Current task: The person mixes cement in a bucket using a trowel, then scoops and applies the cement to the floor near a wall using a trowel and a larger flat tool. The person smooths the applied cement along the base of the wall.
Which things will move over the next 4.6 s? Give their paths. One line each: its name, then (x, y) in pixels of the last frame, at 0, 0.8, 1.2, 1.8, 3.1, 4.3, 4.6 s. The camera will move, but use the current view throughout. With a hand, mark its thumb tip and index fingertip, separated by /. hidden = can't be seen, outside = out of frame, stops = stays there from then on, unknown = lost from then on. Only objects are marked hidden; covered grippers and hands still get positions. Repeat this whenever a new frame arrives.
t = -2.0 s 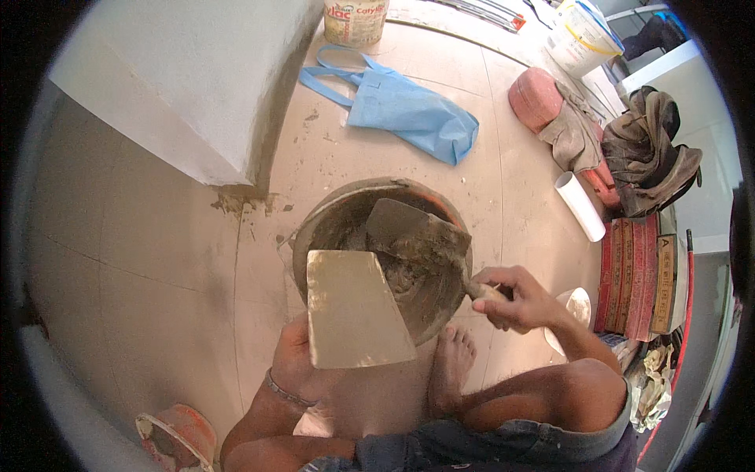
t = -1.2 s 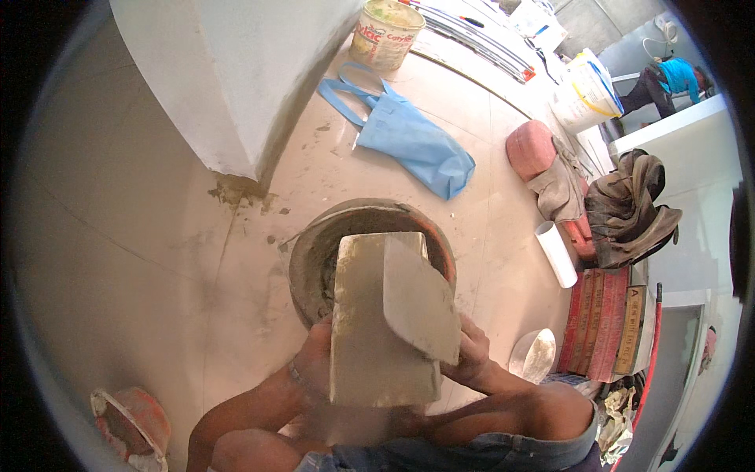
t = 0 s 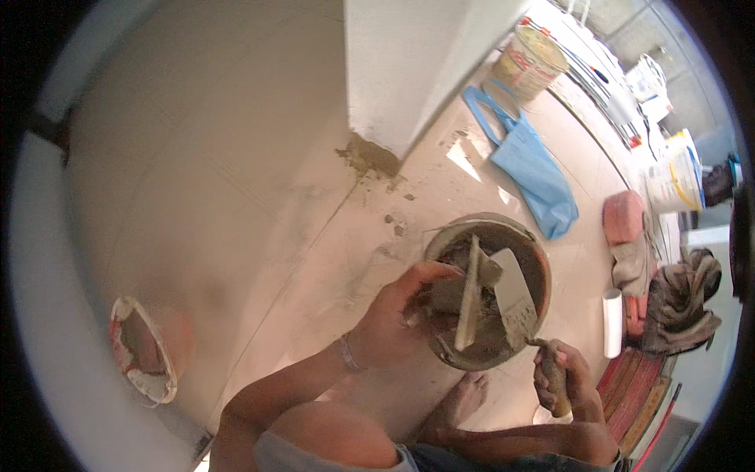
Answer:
rectangular plastering float: (467, 293) (481, 284) (484, 316) (446, 299) (377, 180) (323, 202) (365, 235)
wooden-handled trowel: (514, 300) (577, 276) (529, 298) (510, 329) (502, 304) (520, 280) (508, 310)
left hand: (447, 319)/(451, 273) (471, 303)/(476, 273) (454, 302)/(480, 296) (400, 287)/(431, 280) (377, 180)/(374, 177) (310, 226)/(308, 196) (309, 230)/(345, 215)
right hand: (561, 351)/(539, 361) (595, 355)/(573, 353) (516, 372)/(537, 349) (524, 363)/(536, 347) (529, 360)/(537, 343) (544, 352)/(541, 347) (535, 355)/(543, 336)

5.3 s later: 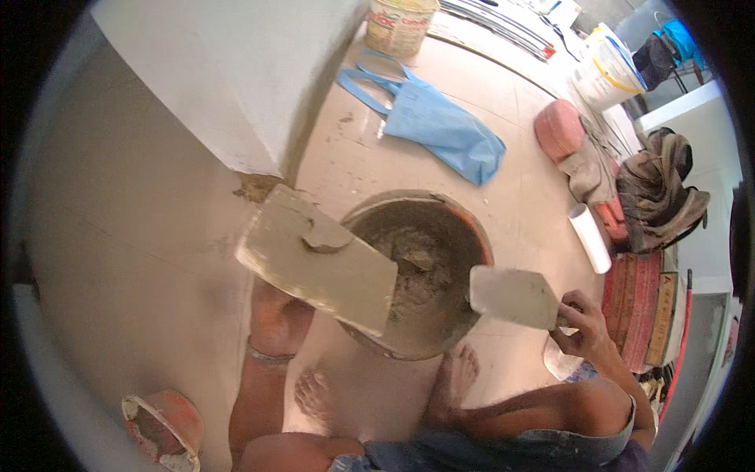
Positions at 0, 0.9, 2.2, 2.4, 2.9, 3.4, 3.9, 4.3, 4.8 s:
rectangular plastering float: (319, 260) (383, 217) (431, 283) (450, 288) (263, 279) (249, 230) (259, 197) (244, 182) (226, 255)
wooden-handled trowel: (514, 297) (449, 229) (521, 258) (514, 250) (499, 234) (500, 236) (495, 237) (498, 239) (451, 249)
left hand: (285, 280)/(294, 243) (377, 279)/(400, 243) (354, 277)/(414, 269) (373, 281)/(439, 264) (238, 305)/(262, 268) (240, 241)/(240, 226) (249, 195)/(250, 193) (222, 184)/(227, 182) (209, 274)/(217, 250)
right hand: (552, 325)/(554, 307) (529, 295)/(506, 310) (478, 323)/(490, 296) (488, 315)/(497, 294) (505, 298)/(516, 280) (508, 293)/(516, 271) (511, 297)/(516, 272) (508, 295)/(514, 271) (502, 301)/(511, 286)

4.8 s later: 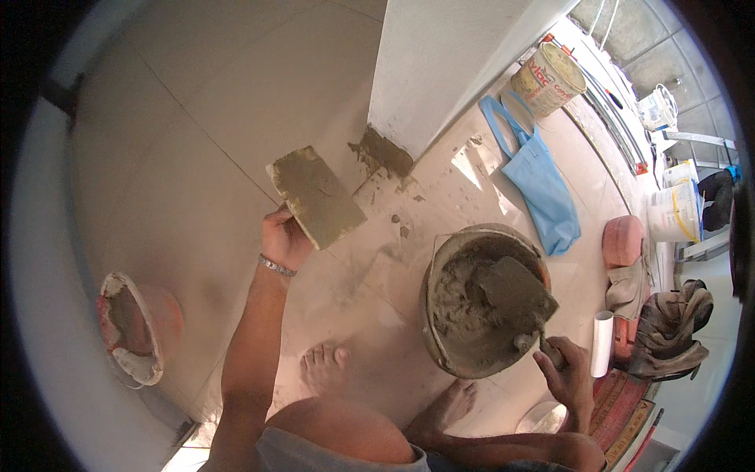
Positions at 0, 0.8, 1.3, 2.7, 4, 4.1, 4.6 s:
rectangular plastering float: (316, 197) (286, 273) (240, 317) (307, 293) (140, 280) (150, 228) (211, 222)
wooden-handled trowel: (519, 297) (475, 306) (475, 306) (475, 306) (203, 153) (204, 152) (269, 188)
bucket of wet cement with wire handle: (486, 301) (483, 302) (405, 285) (192, 164) stops
left hand: (291, 205)/(308, 186) (258, 275)/(279, 258) (215, 315)/(232, 302) (280, 294)/(303, 273) (107, 284)/(131, 252) (128, 251)/(138, 222) (219, 252)/(181, 237)
right hand: (538, 357)/(548, 349) (484, 276)/(481, 259) (478, 336)/(530, 346) (174, 104)/(181, 87) (261, 225)/(250, 183) (291, 211)/(276, 171) (355, 194)/(331, 219)

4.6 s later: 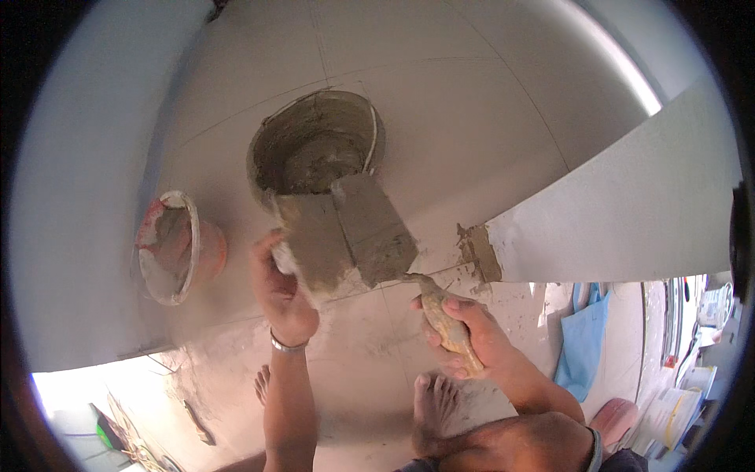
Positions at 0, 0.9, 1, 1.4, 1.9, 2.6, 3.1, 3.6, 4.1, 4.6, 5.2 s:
rectangular plastering float: (314, 241) (308, 286) (290, 284) (257, 302) (425, 312) (474, 279) (487, 268) (466, 279) (472, 267) (485, 265) (468, 260)
wooden-handled trowel: (377, 236) (387, 275) (383, 273) (319, 150) (322, 173) stops
left hand: (306, 270)/(279, 235) (288, 293)/(303, 268) (275, 294)/(288, 267) (257, 306)/(263, 276) (405, 311)/(412, 286) (471, 279)/(466, 269) (483, 269)/(478, 261) (464, 276)/(458, 266) (476, 267)/(467, 259) (486, 270)/(477, 260) (468, 259)/(460, 251)
right hand: (449, 302)/(416, 303) (426, 329)/(433, 303) (426, 324)/(430, 297) (360, 241)/(361, 197) (444, 358)/(444, 360) (483, 316)/(474, 313) (495, 305)/(483, 305) (474, 313)/(465, 310) (480, 301)/(470, 301) (488, 312)/(478, 308) (398, 405)/(406, 397)

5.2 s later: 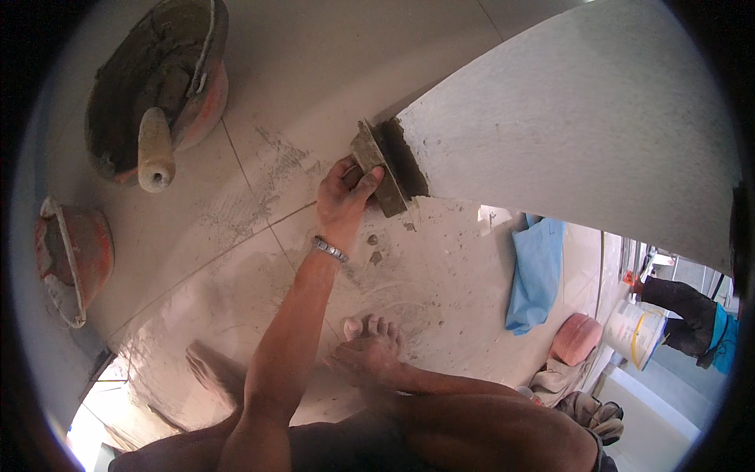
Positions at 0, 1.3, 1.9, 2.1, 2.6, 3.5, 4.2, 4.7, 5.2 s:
rectangular plastering float: (380, 169) (383, 169) (394, 164) (376, 180) (277, 243) (164, 265) (141, 262) (161, 229) (197, 267)
wooden-handled trowel: (163, 101) (163, 101) (163, 101) (163, 101) (163, 101) (148, 66) (234, 161) (201, 201) (286, 72)
left hand: (379, 168)/(368, 157) (384, 166)/(371, 158) (394, 165)/(385, 148) (350, 190)/(357, 158) (248, 253)/(265, 226) (145, 300)/(149, 269) (158, 297)/(111, 264) (154, 261)/(144, 230) (165, 295)/(161, 248)
right hand: (332, 356)/(340, 342) (333, 359)/(340, 349) (333, 358)/(343, 347) (332, 356)/(340, 344) (362, 313)/(383, 324) (190, 178)/(197, 103) (333, 294)/(301, 267) (347, 340)/(294, 319) (331, 319)/(330, 248)

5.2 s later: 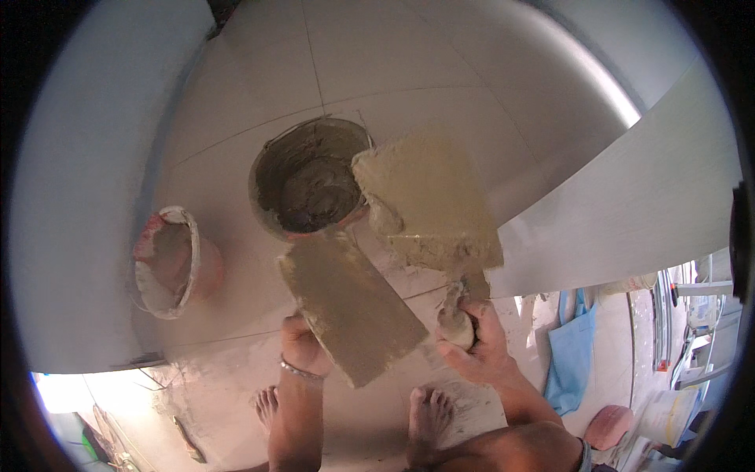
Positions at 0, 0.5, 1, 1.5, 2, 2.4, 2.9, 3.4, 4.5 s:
rectangular plastering float: (348, 307) (355, 319) (349, 370) (320, 291) (360, 297) (343, 282) (371, 321) (332, 334) (459, 342)
wooden-handled trowel: (431, 210) (394, 358) (412, 287) (451, 259) (395, 290) (402, 291) (426, 299) (418, 266) (318, 201)
left hand: (313, 318)/(322, 288) (338, 329)/(354, 312) (318, 329)/(335, 309) (285, 302)/(293, 278) (358, 318)/(349, 284) (326, 302)/(334, 271) (329, 332)/(350, 301) (289, 339)/(308, 309) (448, 340)/(451, 321)
right hand: (439, 345)/(444, 306) (411, 345)/(413, 322) (422, 327)/(426, 308) (443, 342)/(445, 326) (433, 361)/(414, 358) (461, 369)/(435, 368) (428, 352)/(431, 331) (422, 324)/(426, 303) (475, 386)/(473, 387)

